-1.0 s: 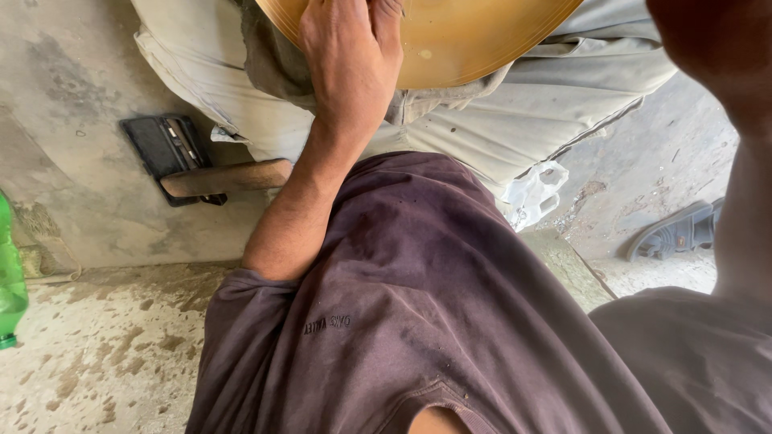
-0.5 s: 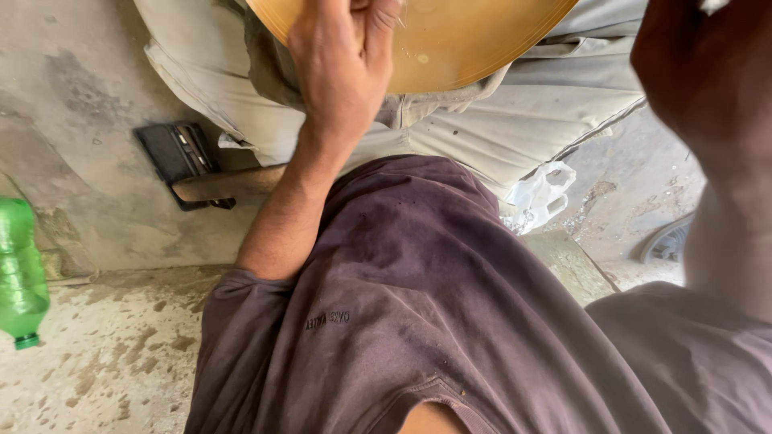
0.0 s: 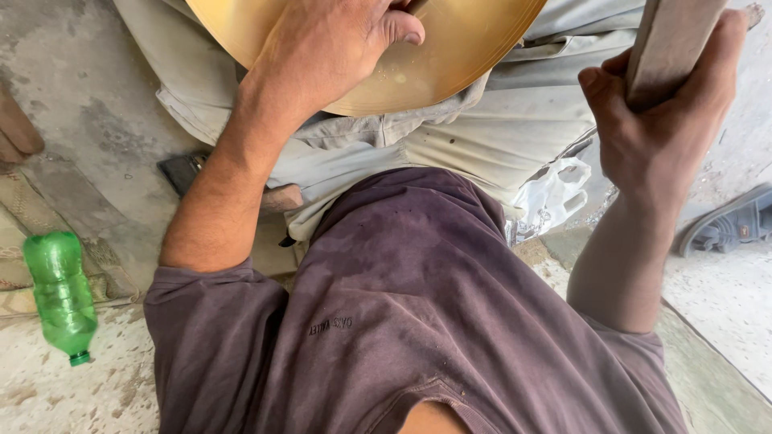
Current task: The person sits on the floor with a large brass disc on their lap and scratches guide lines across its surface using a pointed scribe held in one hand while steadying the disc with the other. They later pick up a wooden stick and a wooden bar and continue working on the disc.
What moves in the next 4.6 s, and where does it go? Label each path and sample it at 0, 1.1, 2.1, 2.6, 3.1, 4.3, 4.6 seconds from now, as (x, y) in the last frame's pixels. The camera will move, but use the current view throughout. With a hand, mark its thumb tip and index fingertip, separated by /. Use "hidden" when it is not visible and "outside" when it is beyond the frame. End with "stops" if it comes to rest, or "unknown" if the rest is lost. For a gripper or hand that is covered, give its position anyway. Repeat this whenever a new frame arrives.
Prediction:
wooden-handled pointed scribe: (413, 5) (200, 13) (197, 37) (216, 60) (240, 70) (211, 64) (203, 68)
long flat wooden bar: (678, 34) (708, 35) (478, 119) (478, 119) (478, 119) (506, 101) (513, 97)
left hand: (417, 28)/(398, 12) (247, 20)/(201, 8) (249, 45)/(202, 31) (261, 67)/(218, 48) (277, 70)/(235, 58) (256, 71)/(216, 57) (251, 69)/(208, 53)
right hand: (600, 86)/(677, 28) (616, 105)/(671, 72) (566, 142)/(594, 93) outside outside (458, 100)/(482, 52) (498, 98)/(529, 65)

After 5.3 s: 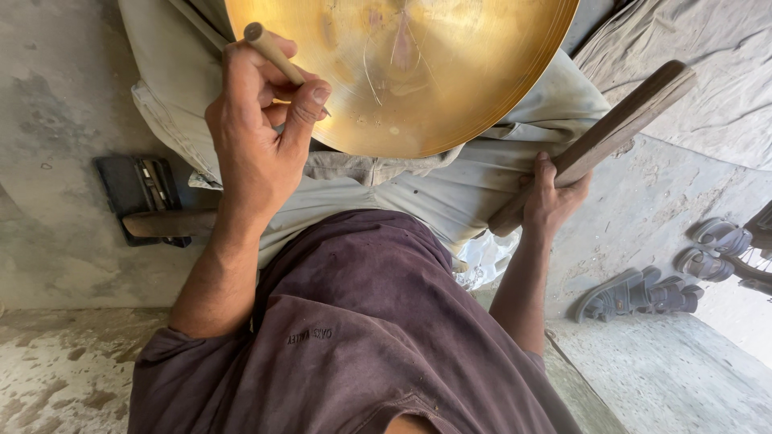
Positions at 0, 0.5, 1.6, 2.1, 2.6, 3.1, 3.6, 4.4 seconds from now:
wooden-handled pointed scribe: (285, 65) (274, 50) hidden hidden hidden (303, 8) (252, 70) (240, 73)
long flat wooden bar: (596, 145) (596, 146) hidden hidden hidden (697, 84) (641, 149) (647, 153)
left hand: (325, 85)/(290, 61) (317, 63)/(286, 36) outside outside outside/(392, 2) (339, 28)/(314, 3) (292, 78)/(258, 56) (269, 86)/(240, 65)

